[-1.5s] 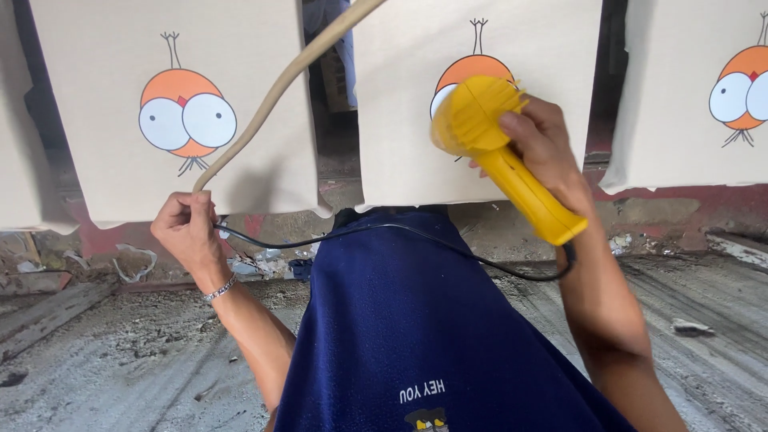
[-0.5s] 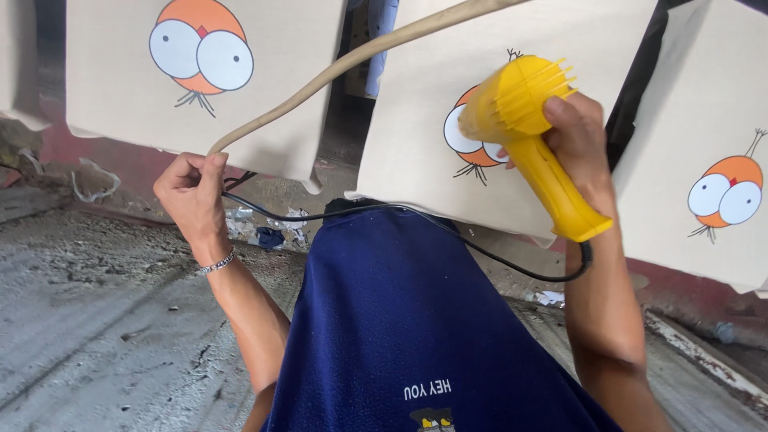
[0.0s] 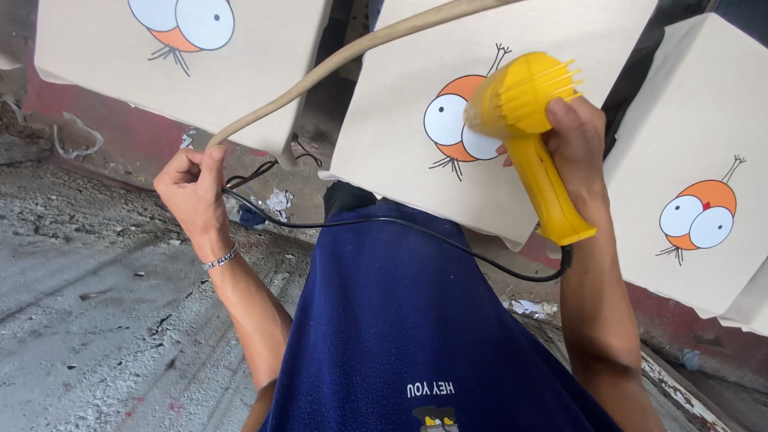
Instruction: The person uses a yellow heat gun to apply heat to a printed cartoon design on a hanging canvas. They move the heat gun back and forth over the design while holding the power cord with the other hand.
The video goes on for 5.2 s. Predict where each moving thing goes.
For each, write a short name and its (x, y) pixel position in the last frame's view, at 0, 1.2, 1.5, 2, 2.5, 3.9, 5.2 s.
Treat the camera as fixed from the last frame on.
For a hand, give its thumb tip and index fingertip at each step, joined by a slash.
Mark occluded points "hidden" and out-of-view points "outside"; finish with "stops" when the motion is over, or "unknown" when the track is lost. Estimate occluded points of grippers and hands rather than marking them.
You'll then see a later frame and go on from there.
yellow heat gun: (524, 127) (495, 109) (507, 103) (560, 72) (569, 67) (590, 119) (572, 161)
beige power cord: (324, 70) (355, 100) (358, 100) (372, 92) (380, 75) (382, 78) (372, 95)
left hand: (221, 143)/(221, 168) (237, 204)/(242, 226) (239, 204)/(244, 227) (245, 195)/(249, 217) (247, 190)/(253, 212) (258, 180)/(258, 201) (267, 193)/(268, 219)
right hand: (557, 94)/(519, 103) (513, 75)/(487, 84) (529, 71)/(494, 64) (597, 27)/(565, 35) (613, 26)/(571, 30) (622, 90)/(581, 101) (597, 134)/(577, 144)

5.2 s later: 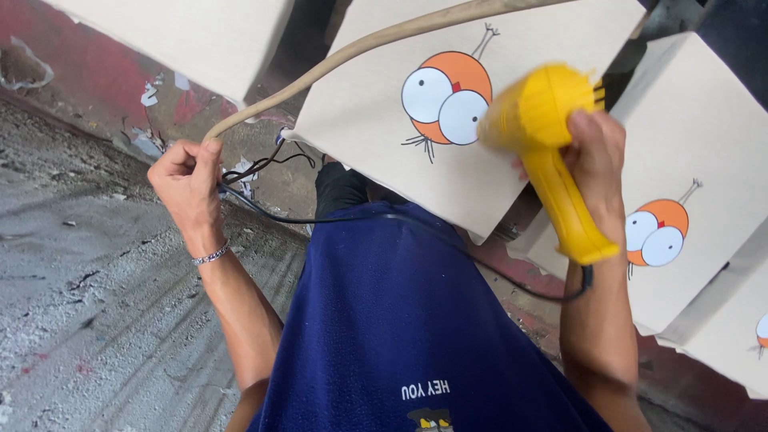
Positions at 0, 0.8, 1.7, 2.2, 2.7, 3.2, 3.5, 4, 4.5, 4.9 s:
yellow heat gun: (542, 144) (541, 138) (515, 65) outside outside outside outside outside outside outside
beige power cord: (348, 52) (372, 59) (387, 116) (82, 149) outside outside outside outside outside outside
left hand: (215, 138)/(214, 169) (222, 133)/(217, 158) (225, 144)/(199, 167) outside outside outside outside outside outside outside
right hand: (571, 114)/(550, 130) (567, 112)/(546, 123) (604, 38)/(538, 6) outside outside outside outside outside outside outside

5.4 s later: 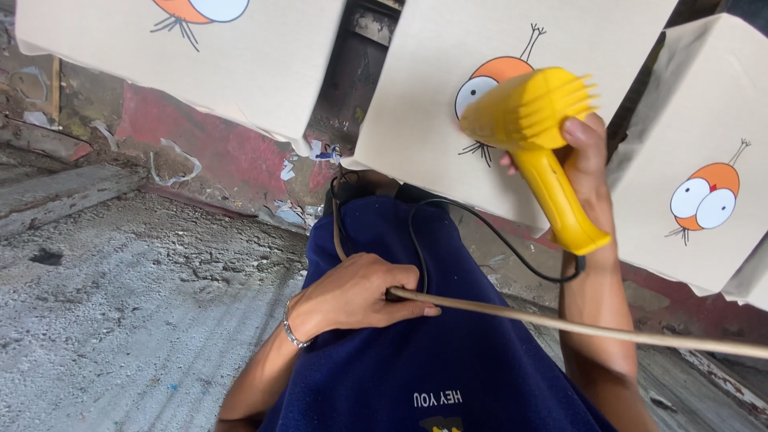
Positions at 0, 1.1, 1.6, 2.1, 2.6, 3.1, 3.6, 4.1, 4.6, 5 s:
yellow heat gun: (533, 137) (583, 108) (556, 137) (585, 96) (612, 103) (624, 144) (600, 143) (557, 152) (644, 108) (638, 118)
beige power cord: (542, 320) (536, 325) (537, 314) (536, 316) (549, 311) (557, 304) (560, 302) (556, 304) stops
left hand: (433, 311)/(398, 303) (421, 318)/(380, 300) (420, 305)/(391, 298) (421, 309)/(380, 293) (430, 309)/(390, 291) (435, 300)/(393, 283) (444, 296)/(409, 290) (442, 292)/(409, 289) (438, 297)/(392, 279) (436, 293)/(391, 277)
right hand: (568, 117)/(535, 100) (615, 90)/(581, 82) (595, 118)/(565, 100) (625, 76)/(589, 74) (663, 84)/(624, 70) (669, 132)/(630, 123) (654, 134)/(613, 117) (591, 144)/(557, 122) (713, 86)/(652, 56) (695, 100)/(635, 82)

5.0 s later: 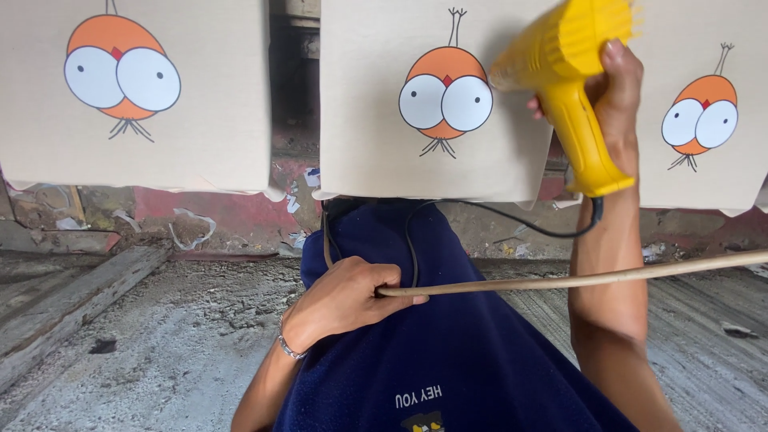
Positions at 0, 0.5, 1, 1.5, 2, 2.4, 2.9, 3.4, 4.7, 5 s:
yellow heat gun: (566, 77) (528, 23) (539, 12) (516, 24) (457, 97) (488, 37) (152, 124) (87, 141) (15, 140) outside
beige power cord: (536, 283) (533, 286) (527, 290) (534, 284) (529, 293) (492, 309) (218, 324) outside (41, 317) (15, 318)
left hand: (420, 303)/(373, 300) (420, 304)/(372, 302) (414, 307)/(366, 304) (422, 306)/(371, 301) (423, 315)/(372, 310) (352, 322)/(343, 306) (144, 306)/(150, 291) outside outside outside
right hand: (608, 47)/(557, 38) outside outside outside (461, 73)/(442, 77) outside/(490, 7) (153, 69)/(146, 36) (55, 119)/(104, 104) outside/(44, 110) outside

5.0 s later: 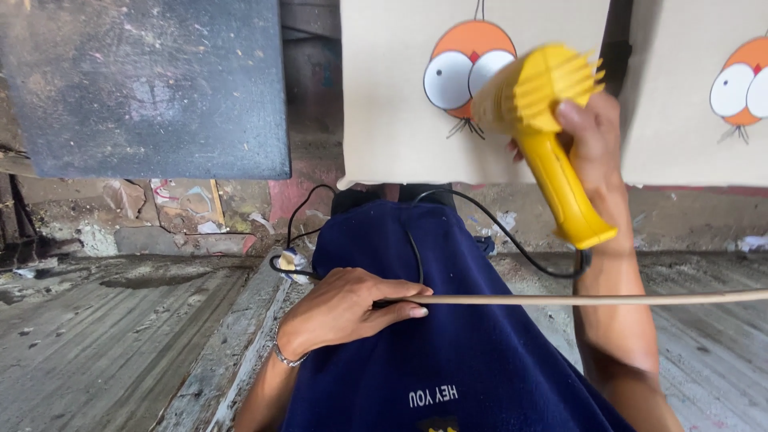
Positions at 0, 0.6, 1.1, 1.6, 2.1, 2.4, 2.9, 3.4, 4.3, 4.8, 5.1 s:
yellow heat gun: (538, 122) (506, 93) (482, 78) (501, 43) (532, 114) (522, 76) (499, 48) outside outside outside (616, 24)
beige power cord: (534, 300) (534, 292) (533, 280) (535, 282) (539, 280) (527, 284) (517, 268) (517, 255) (523, 248) stops
left hand: (420, 313)/(429, 294) (418, 304)/(425, 293) (416, 297)/(425, 287) (416, 296)/(421, 285) (420, 294)/(433, 283) (400, 302)/(415, 284) (363, 291)/(366, 280) (350, 277)/(355, 265) (352, 268)/(353, 266) (353, 271)/(361, 259) (355, 264)/(364, 256)
right hand: (558, 101)/(526, 107) (519, 70)/(494, 72) (489, 56)/(470, 60) (518, 7)/(496, 5) (562, 88)/(535, 77) (542, 51)/(509, 62) (511, 22)/(485, 32) outside outside outside outside/(610, 1)

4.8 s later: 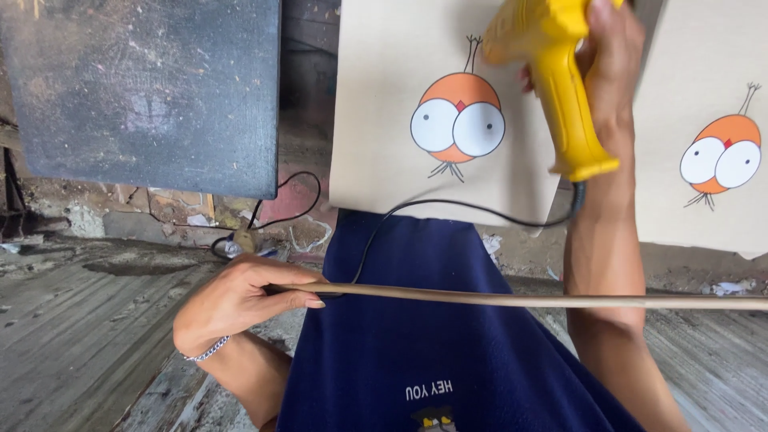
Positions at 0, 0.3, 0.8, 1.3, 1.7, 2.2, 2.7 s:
yellow heat gun: (554, 62) (577, 111) (572, 116) (522, 169) (566, 134) (515, 186) (525, 140)
beige power cord: (478, 299) (478, 298) (480, 298) (478, 300) (471, 308) (460, 310) (402, 314)
left hand: (315, 307)/(326, 293) (318, 300)/(329, 291) (314, 305)/(325, 292) (310, 301)/(330, 285) (305, 307)/(317, 297) (288, 309)/(279, 308) (197, 324)/(188, 314)
right hand: (591, 1)/(565, 20) (605, 89)/(576, 86) (599, 96)/(572, 83) (542, 157)/(516, 143) (596, 118)/(568, 108) (528, 172)/(507, 124) (556, 122)/(528, 107)

